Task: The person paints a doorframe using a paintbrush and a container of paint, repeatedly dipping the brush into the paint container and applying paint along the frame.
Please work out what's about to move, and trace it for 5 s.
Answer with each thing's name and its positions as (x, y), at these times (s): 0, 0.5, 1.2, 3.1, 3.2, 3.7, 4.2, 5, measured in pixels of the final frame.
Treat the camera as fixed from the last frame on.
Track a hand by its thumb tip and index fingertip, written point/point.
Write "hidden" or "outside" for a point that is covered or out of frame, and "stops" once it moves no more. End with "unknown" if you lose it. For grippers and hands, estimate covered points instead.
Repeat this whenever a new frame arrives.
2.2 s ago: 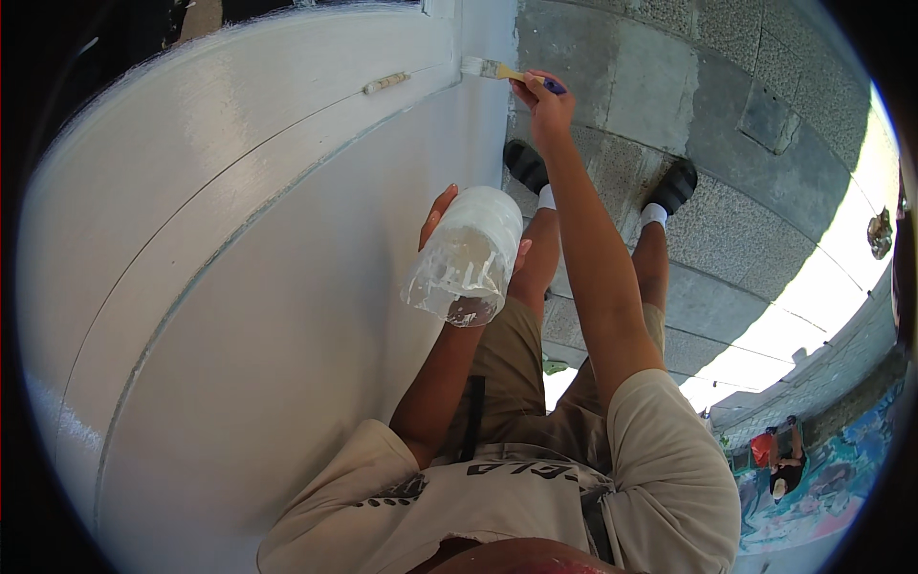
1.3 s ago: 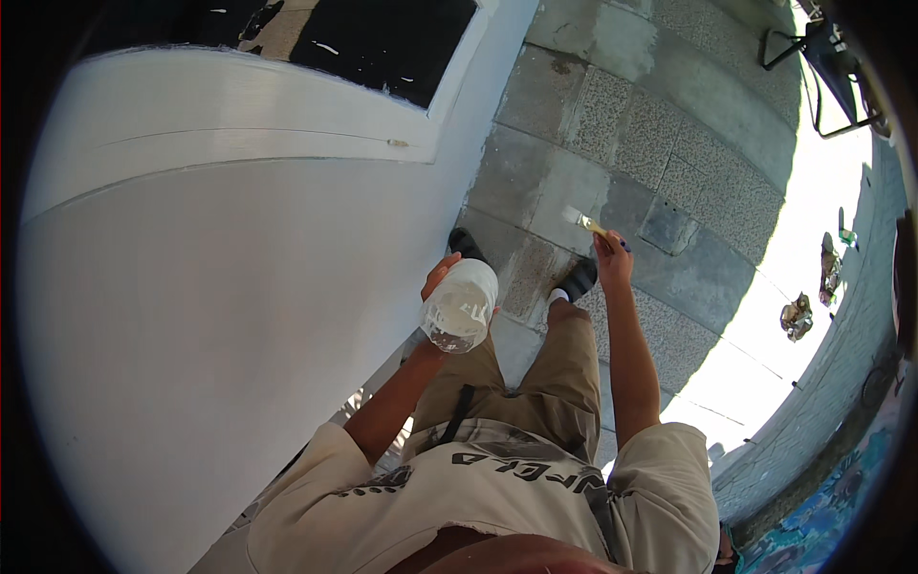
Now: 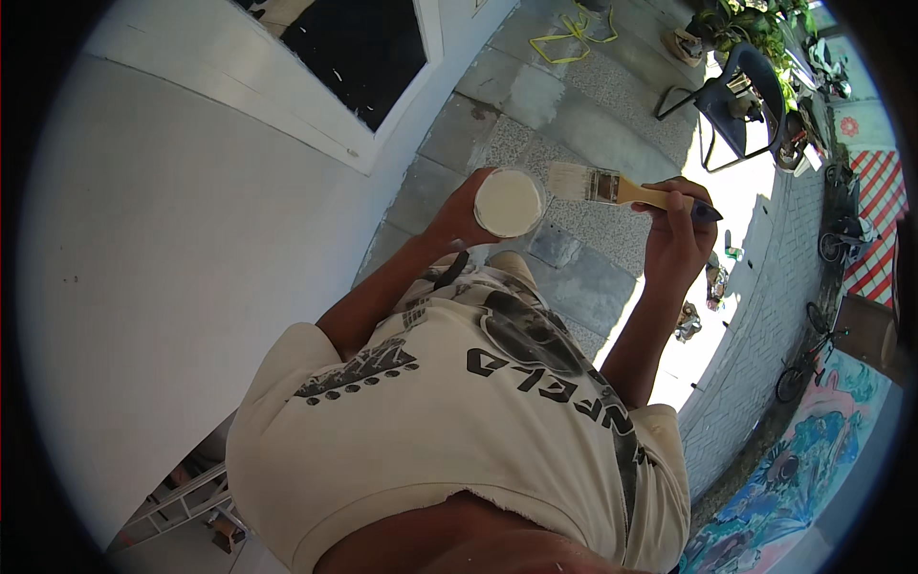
wooden paintbrush with purple handle tip: (628, 189) (628, 139) (540, 98) (341, 210) (326, 217) (312, 242) (302, 249) (311, 226)
clear plastic container of white paint: (509, 204) (503, 168) (523, 195) (385, 213) (368, 220) (351, 247) (341, 254) (358, 238)
left hand: (514, 242)/(502, 170) (527, 205)/(493, 142) (562, 216)/(504, 167) (454, 237)/(389, 201) (434, 245)/(372, 210) (411, 271)/(347, 230) (399, 284)/(351, 246) (420, 276)/(351, 221)
right hand: (675, 194)/(669, 182) (667, 133)/(658, 126) (572, 93)/(564, 85) (692, 214)/(612, 280) (825, 349)/(716, 476) (753, 501)/outside outside (391, 187)/(380, 195)

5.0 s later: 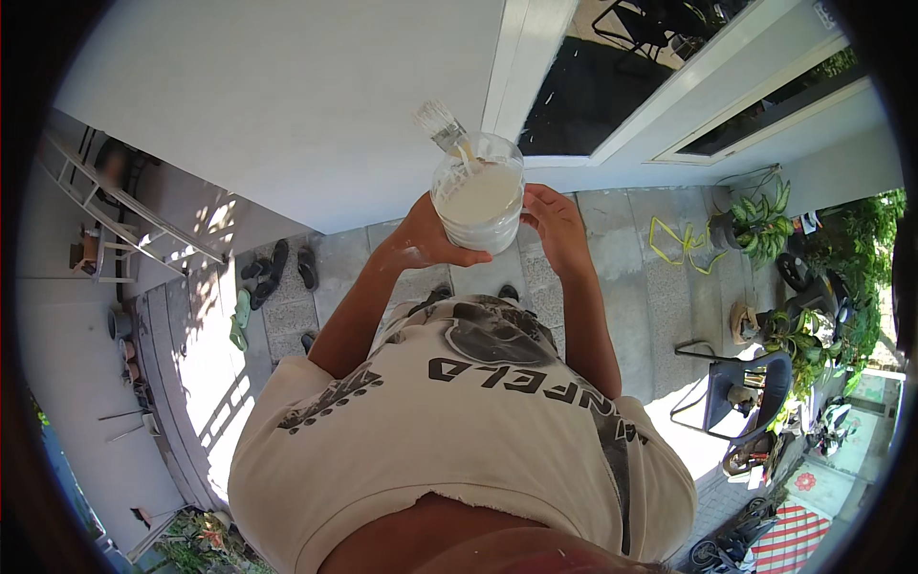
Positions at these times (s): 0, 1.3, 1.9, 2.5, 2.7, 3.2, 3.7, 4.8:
wooden paintbrush with purple handle tip: (463, 151) (570, 127) (469, 187) (443, 201) (441, 184) (449, 200) (495, 186) (624, 158)
clear plastic container of white paint: (478, 194) (469, 200) (458, 192) (449, 193) (450, 189) (451, 184) (469, 168) (569, 146)
left hand: (487, 261)/(482, 181) (471, 265)/(467, 181) (462, 239)/(445, 169) (458, 236)/(438, 167) (455, 233)/(436, 168) (461, 226)/(444, 167) (477, 212)/(456, 155) (575, 190)/(554, 129)
right hand: (527, 194)/(511, 190) (616, 121)/(625, 101) (497, 178)/(498, 150) (450, 200)/(452, 178) (456, 186)/(459, 166) (466, 208)/(461, 193) (508, 180)/(506, 167) (635, 161)/(636, 143)

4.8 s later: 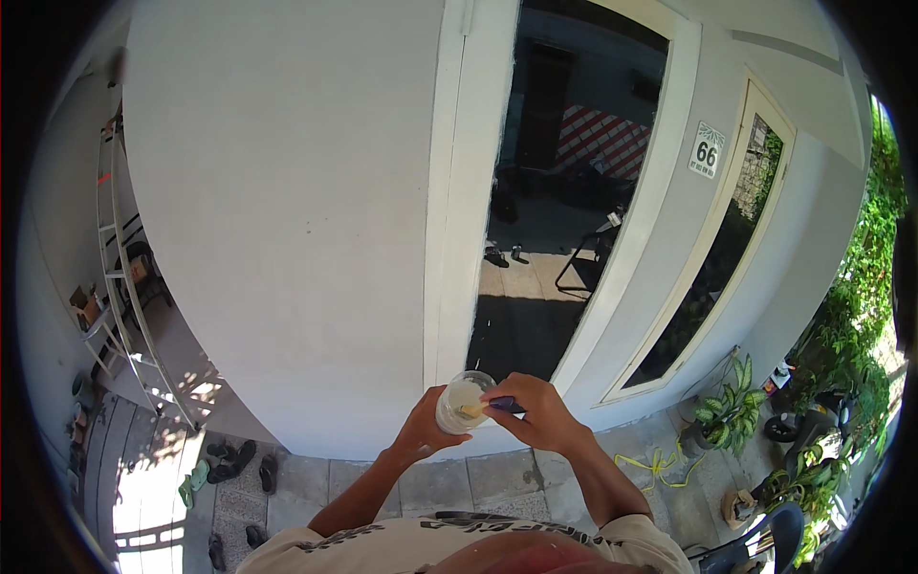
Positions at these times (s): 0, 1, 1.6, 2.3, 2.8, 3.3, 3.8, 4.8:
wooden paintbrush with purple handle tip: (479, 408) (535, 352) (441, 328) (430, 319) (436, 320) (430, 327) (432, 322) (443, 326)
clear plastic container of white paint: (466, 403) (477, 373) (447, 338) (441, 342) stops
left hand: (471, 439)/(455, 390) (486, 415)/(469, 367) (446, 373)/(443, 321) (429, 371)/(433, 322) stops
right hand: (490, 409)/(489, 394) (568, 344)/(562, 346) (447, 328)/(454, 318) (441, 316)/(449, 308) (446, 320)/(454, 314) (441, 332)/(447, 323) (445, 327)/(451, 317) (452, 332)/(459, 323)

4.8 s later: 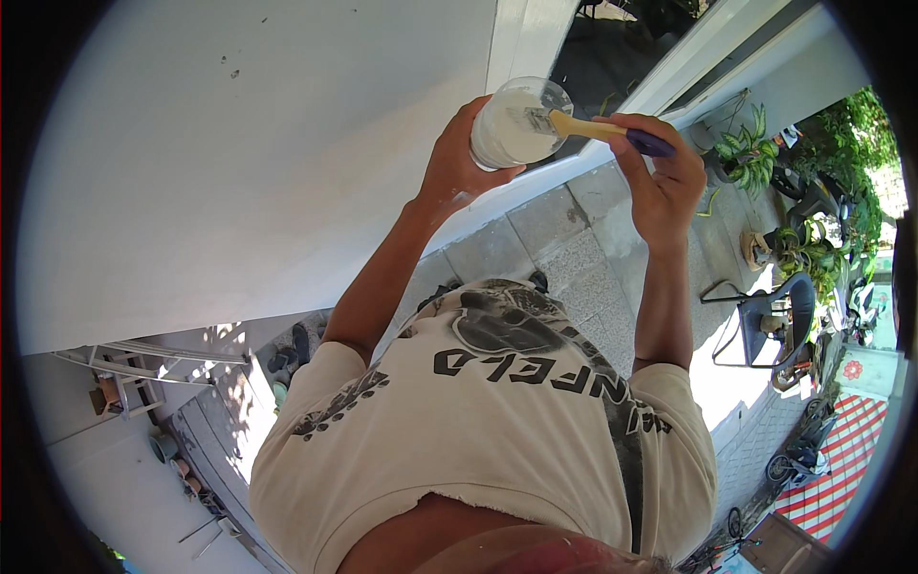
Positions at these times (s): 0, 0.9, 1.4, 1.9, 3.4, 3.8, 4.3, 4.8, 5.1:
wooden paintbrush with purple handle tip: (577, 126) (586, 107) hidden hidden hidden hidden hidden hidden hidden
clear plastic container of white paint: (519, 125) (513, 123) (550, 97) (546, 98) (532, 111) (515, 128) (549, 102) (531, 102) (527, 103)
left hand: (522, 173)/(496, 100) (528, 169)/(495, 106) (580, 151)/(537, 91) (585, 150)/(532, 96) (574, 156)/(515, 105) (563, 162)/(500, 118) (591, 143)/(535, 93) (576, 141)/(515, 96) (573, 144)/(510, 97)
right hand: (603, 136)/(604, 117) (628, 97)/(623, 91) unknown

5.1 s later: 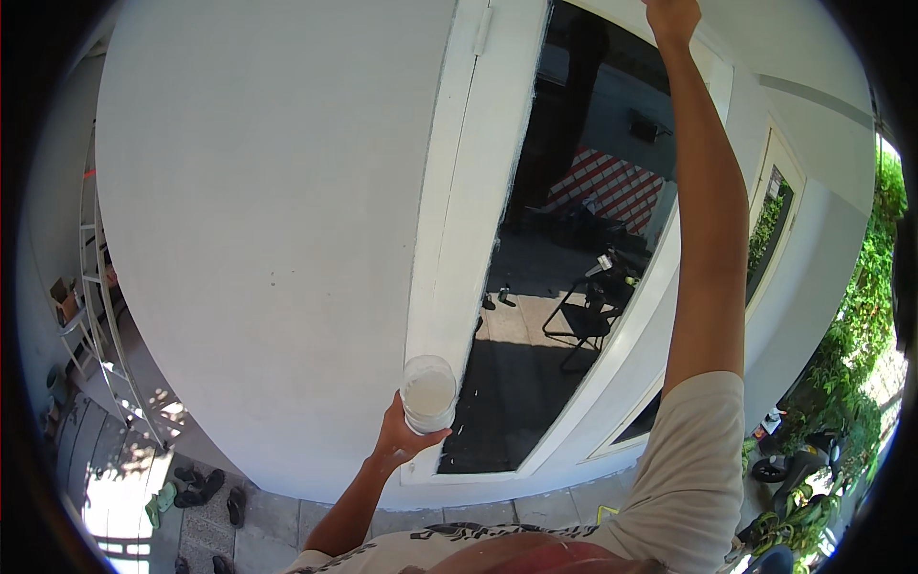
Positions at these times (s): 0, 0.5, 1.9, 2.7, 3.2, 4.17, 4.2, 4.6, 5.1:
wooden paintbrush with purple handle tip: hidden hidden outside (655, 9) (706, 45) (692, 27) (677, 15) (678, 150) (635, 327)
clear plastic container of white paint: (427, 395) (413, 395) (415, 395) (419, 396) (427, 396) (424, 392) (425, 393) (436, 400) (424, 436)
left hand: (450, 433)/(420, 387) (435, 435)/(406, 385) (432, 437)/(409, 386) (437, 437)/(413, 387) (442, 435)/(420, 385) (446, 431)/(417, 386) (447, 431)/(418, 386) (458, 438)/(428, 393) (449, 467)/(426, 429)
right hand: outside outside outside outside/(665, 1) (721, 36)/(723, 40) (697, 14)/(707, 21) (682, 3)/(694, 11) outside (664, 335)/(660, 331)

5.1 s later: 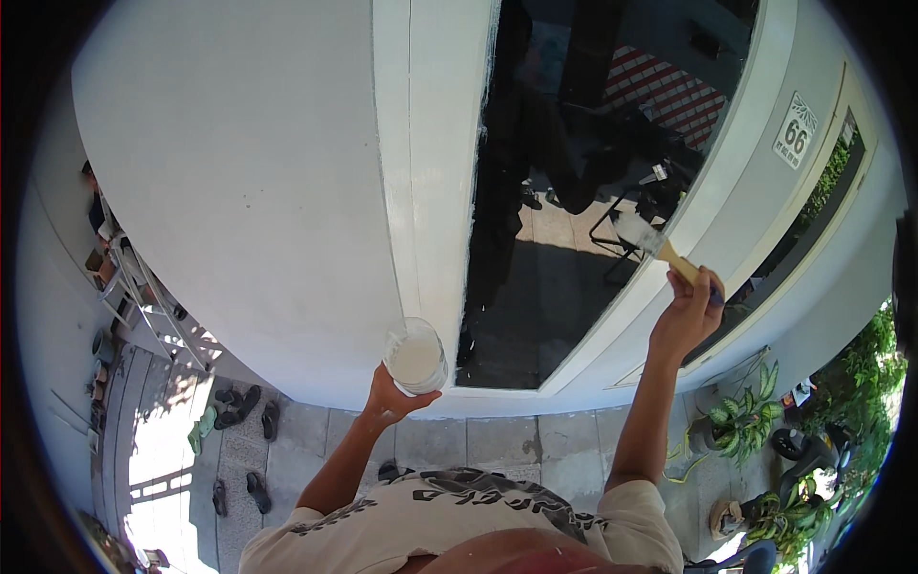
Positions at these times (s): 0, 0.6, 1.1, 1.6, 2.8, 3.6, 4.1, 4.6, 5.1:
wooden paintbrush with purple handle tip: (670, 255) (579, 326) (565, 311) (563, 280) (535, 263) (519, 267) (495, 272) (453, 330) (377, 369)
clear plastic container of white paint: (415, 357) (409, 363) (398, 341) (390, 328) (402, 333) (409, 341) (371, 346) (367, 386) (373, 375)
left hand: (439, 395)/(419, 350) (436, 400)/(410, 353) (420, 375)/(405, 328) (417, 357)/(399, 315) (437, 358)/(407, 321) (445, 365)/(412, 332) (407, 370)/(375, 338) (377, 417)/(355, 363) (379, 408)/(363, 347)
right hand: (705, 274)/(701, 266) (615, 329)/(610, 326) (601, 312)/(596, 308) (609, 275)/(606, 270) (574, 251)/(569, 247) (552, 248)/(545, 245) (536, 255)/(529, 247) (500, 316)/(494, 305) (413, 368)/(411, 348)

